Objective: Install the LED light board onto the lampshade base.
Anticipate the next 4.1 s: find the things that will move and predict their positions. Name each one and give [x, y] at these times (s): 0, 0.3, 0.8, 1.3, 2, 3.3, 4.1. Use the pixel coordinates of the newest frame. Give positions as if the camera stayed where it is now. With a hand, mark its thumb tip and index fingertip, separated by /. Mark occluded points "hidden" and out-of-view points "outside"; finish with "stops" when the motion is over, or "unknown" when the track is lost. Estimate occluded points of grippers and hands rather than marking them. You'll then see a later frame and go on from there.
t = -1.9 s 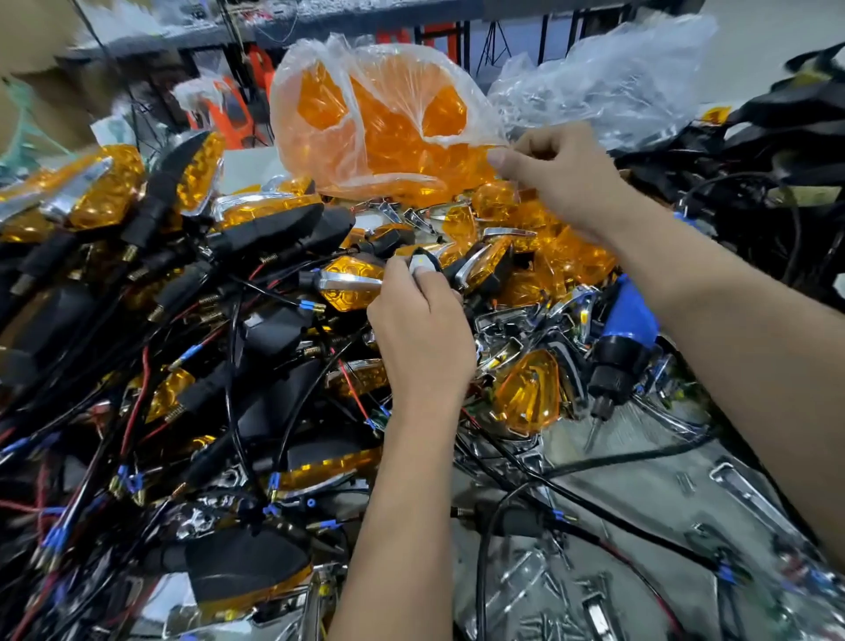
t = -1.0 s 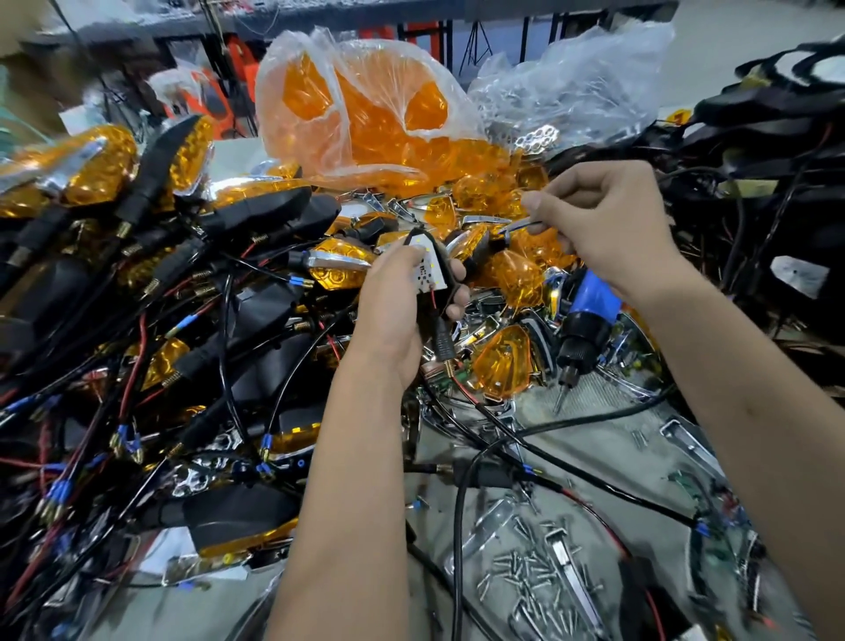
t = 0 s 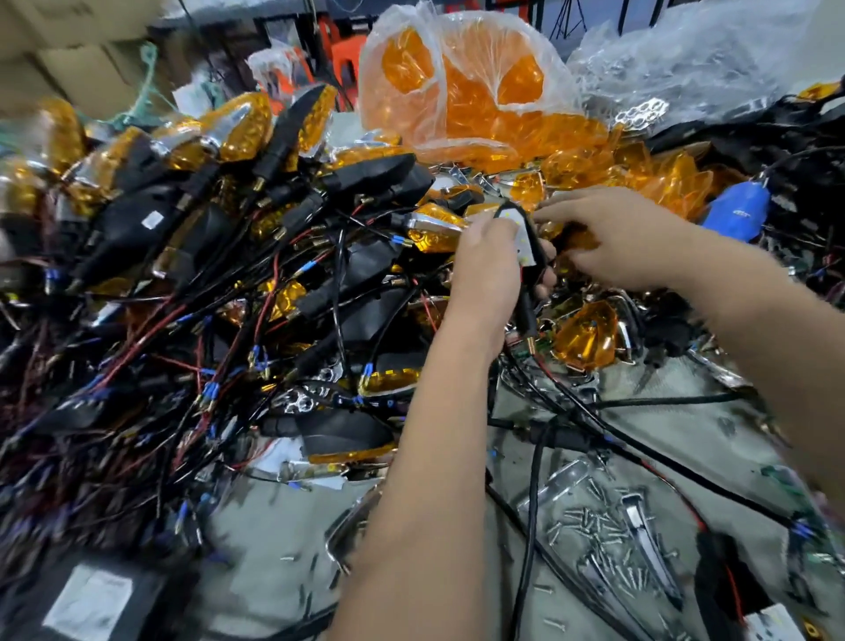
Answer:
black lamp base with LED board and cable: [520, 247] [412, 226] [239, 222] [260, 217] [359, 216] [603, 273] [612, 273]
chrome multi-hole LED reflector plate: [308, 395] hidden hidden hidden [513, 197] [609, 264] [612, 268]
left hand: [507, 236]/[527, 232] [402, 202]/[431, 210] [234, 188]/[262, 195] [255, 186]/[279, 191] [351, 192]/[374, 196] [597, 242]/[635, 247] [604, 209]/[662, 232]
right hand: [569, 257]/[526, 219] [474, 264]/[466, 267] [316, 396]/[304, 391] [335, 366]/[356, 358] [534, 162]/[554, 174] [604, 253]/[598, 223] [608, 262]/[616, 194]

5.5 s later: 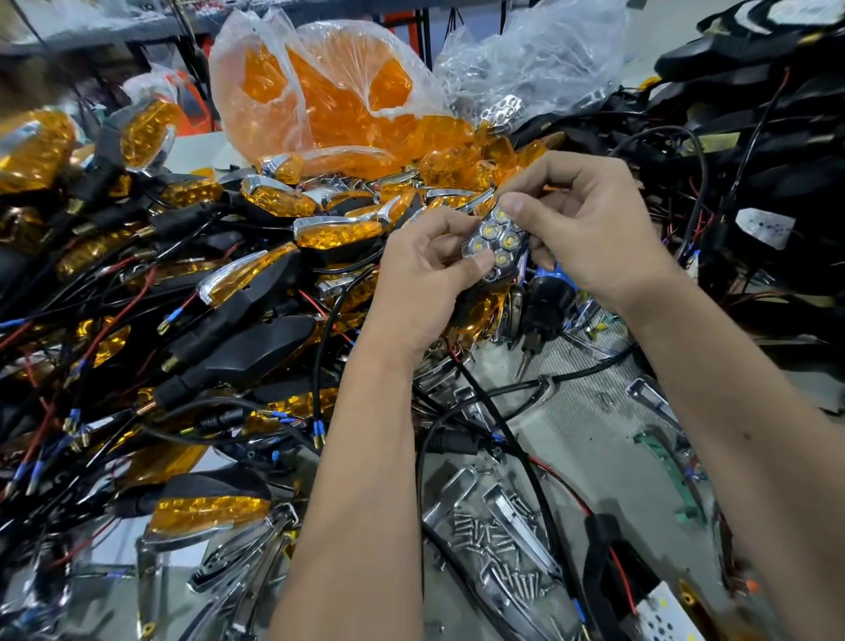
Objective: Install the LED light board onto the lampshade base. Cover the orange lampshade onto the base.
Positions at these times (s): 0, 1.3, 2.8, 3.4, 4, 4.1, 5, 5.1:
black lamp base with LED board and cable: [495, 251] [479, 265] [390, 258] [409, 259] [426, 253] [430, 253] [453, 270] [453, 273]
chrome multi-hole LED reflector plate: [496, 243] [483, 257] [390, 252] [410, 256] [427, 250] [432, 250] hidden hidden
orange lampshade with chrome trim: [475, 315] [475, 315] [487, 311] [524, 194] [485, 198] [474, 207] [445, 257] [445, 261]
left hand: [484, 261]/[477, 246] [454, 225]/[471, 221] [376, 213]/[400, 228] [403, 225]/[418, 227] [428, 237]/[442, 229] [434, 239]/[450, 234] [434, 239]/[468, 244] [440, 244]/[474, 246]
right hand: [500, 199]/[507, 205] [486, 214]/[487, 226] [482, 312]/[473, 293] [505, 180]/[493, 192] [502, 136]/[491, 185] [478, 152]/[478, 193] [439, 218]/[445, 210] [431, 227]/[438, 214]

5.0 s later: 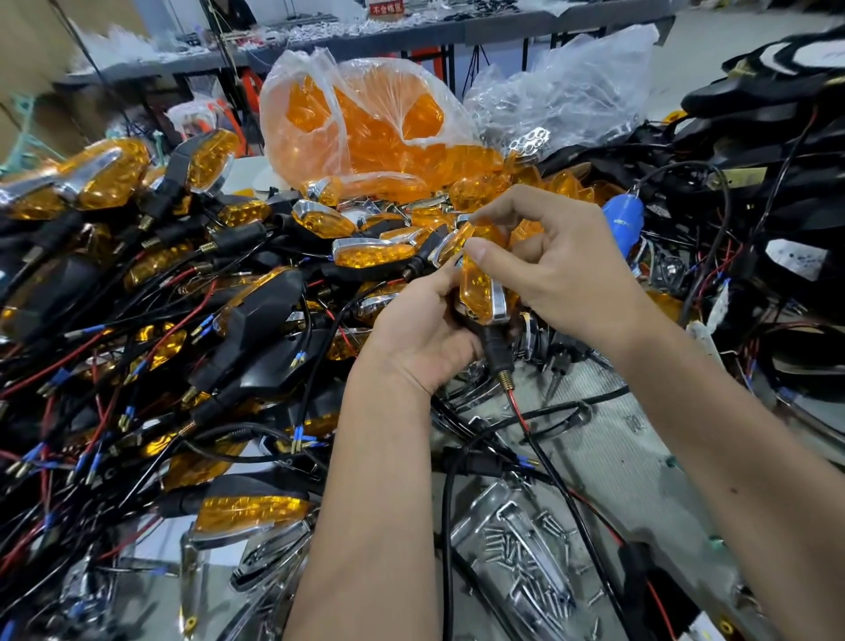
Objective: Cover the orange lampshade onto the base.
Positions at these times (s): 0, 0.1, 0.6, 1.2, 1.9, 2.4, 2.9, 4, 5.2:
black lamp base with LED board and cable: [483, 291] [483, 294] [482, 296] [507, 255] [572, 243] [587, 246] [514, 222] [506, 263] [451, 288]
orange lampshade with chrome trim: [483, 278] [483, 282] [482, 289] [513, 242] [583, 251] [598, 256] [512, 201] [498, 259] [447, 269]
left hand: [467, 261]/[498, 267] [472, 265]/[504, 268] [440, 224]/[514, 254] [476, 212]/[498, 236] [556, 279]/[545, 249] [580, 286]/[548, 273] [498, 233]/[492, 242] [465, 232]/[469, 254] [354, 233]/[403, 267]
right hand: [475, 242]/[480, 234] [467, 250]/[473, 238] [463, 264]/[464, 246] [493, 215]/[492, 234] [644, 176]/[568, 230] unknown

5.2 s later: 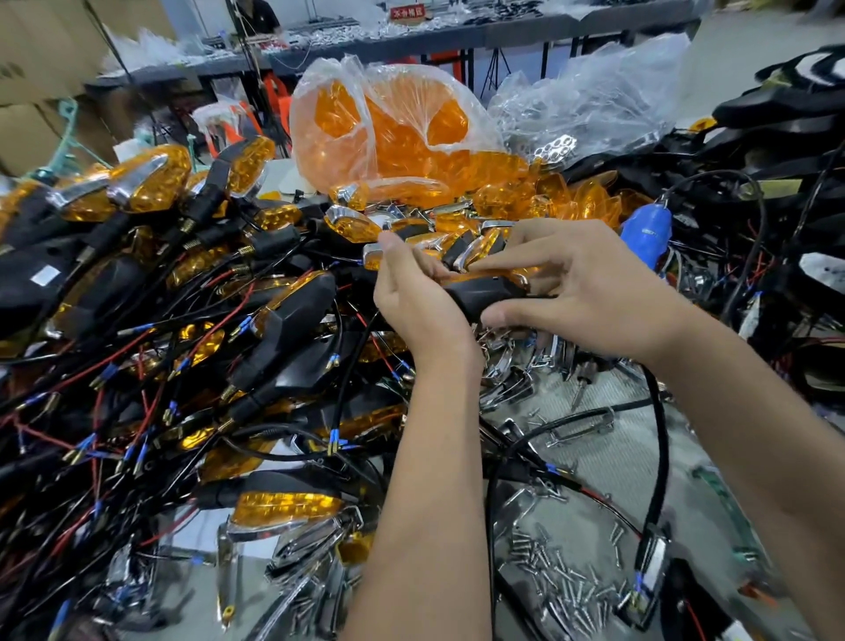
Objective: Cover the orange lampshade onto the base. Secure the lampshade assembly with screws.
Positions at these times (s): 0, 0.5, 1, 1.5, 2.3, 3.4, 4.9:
black lamp base with LED board and cable: [482, 295] [490, 299] [491, 303] [496, 305] [525, 269] [535, 261] [544, 268]
orange lampshade with chrome trim: [482, 278] hidden hidden hidden [523, 249] [535, 248] [541, 254]
left hand: [387, 239]/[435, 274] [424, 217]/[467, 288] [429, 209]/[445, 298] [447, 207]/[457, 297] [491, 261]/[492, 242] [510, 255]/[522, 254] [532, 251]/[526, 240]
right hand: [483, 312]/[471, 270] [485, 333]/[474, 276] [480, 327]/[475, 289] [496, 318]/[490, 296] [519, 285]/[540, 258] [530, 280]/[536, 238] [561, 193]/[576, 271]

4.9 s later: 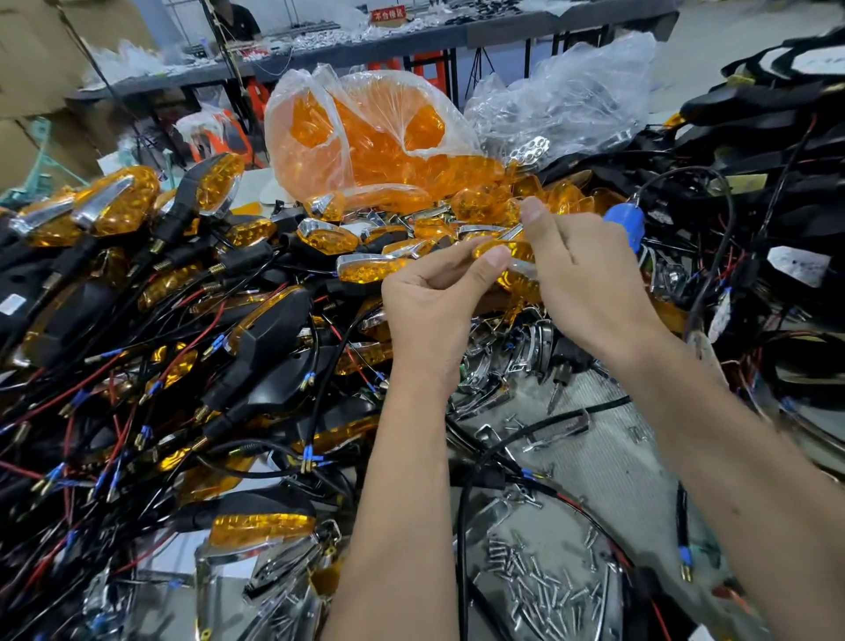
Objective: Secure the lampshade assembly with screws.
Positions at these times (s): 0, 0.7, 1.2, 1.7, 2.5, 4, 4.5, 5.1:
black lamp base with LED board and cable: [512, 275] [479, 322] [451, 311] [458, 302] [457, 262] [394, 268] [391, 277] [414, 280]
orange lampshade with chrome trim: [508, 262] [476, 299] [455, 290] [461, 282] [447, 284] hidden [343, 272] [400, 265]
left hand: [500, 258]/[494, 248] [393, 237]/[442, 294] [374, 257]/[423, 289] [355, 243]/[433, 290] [367, 235]/[465, 244] [394, 238]/[401, 239] [402, 243]/[400, 254] [431, 257]/[427, 263]
right hand: [524, 201]/[543, 277] [504, 295]/[503, 317] [448, 350]/[456, 299] [464, 337]/[453, 285] [485, 250]/[482, 292] [511, 289]/[537, 296] [523, 590]/[499, 534] [489, 386]/[513, 411]

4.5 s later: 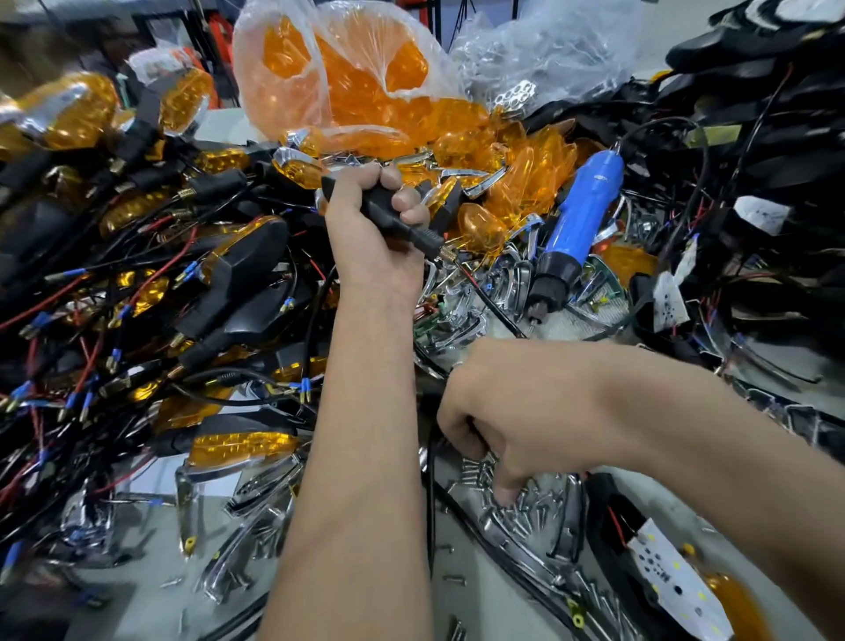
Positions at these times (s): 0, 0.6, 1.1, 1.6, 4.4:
black lamp base with LED board and cable: [375, 207] [397, 214] [450, 213] [466, 211] hidden
orange lampshade with chrome trim: [325, 200] [384, 196] [427, 194] [443, 190] hidden
left hand: [387, 173]/[385, 181] [415, 190]/[411, 196] [487, 210]/[473, 216] [506, 228]/[481, 221] unknown
right hand: [496, 497]/[475, 451] [471, 311]/[494, 334] [494, 187]/[501, 217] [497, 194]/[502, 219] unknown

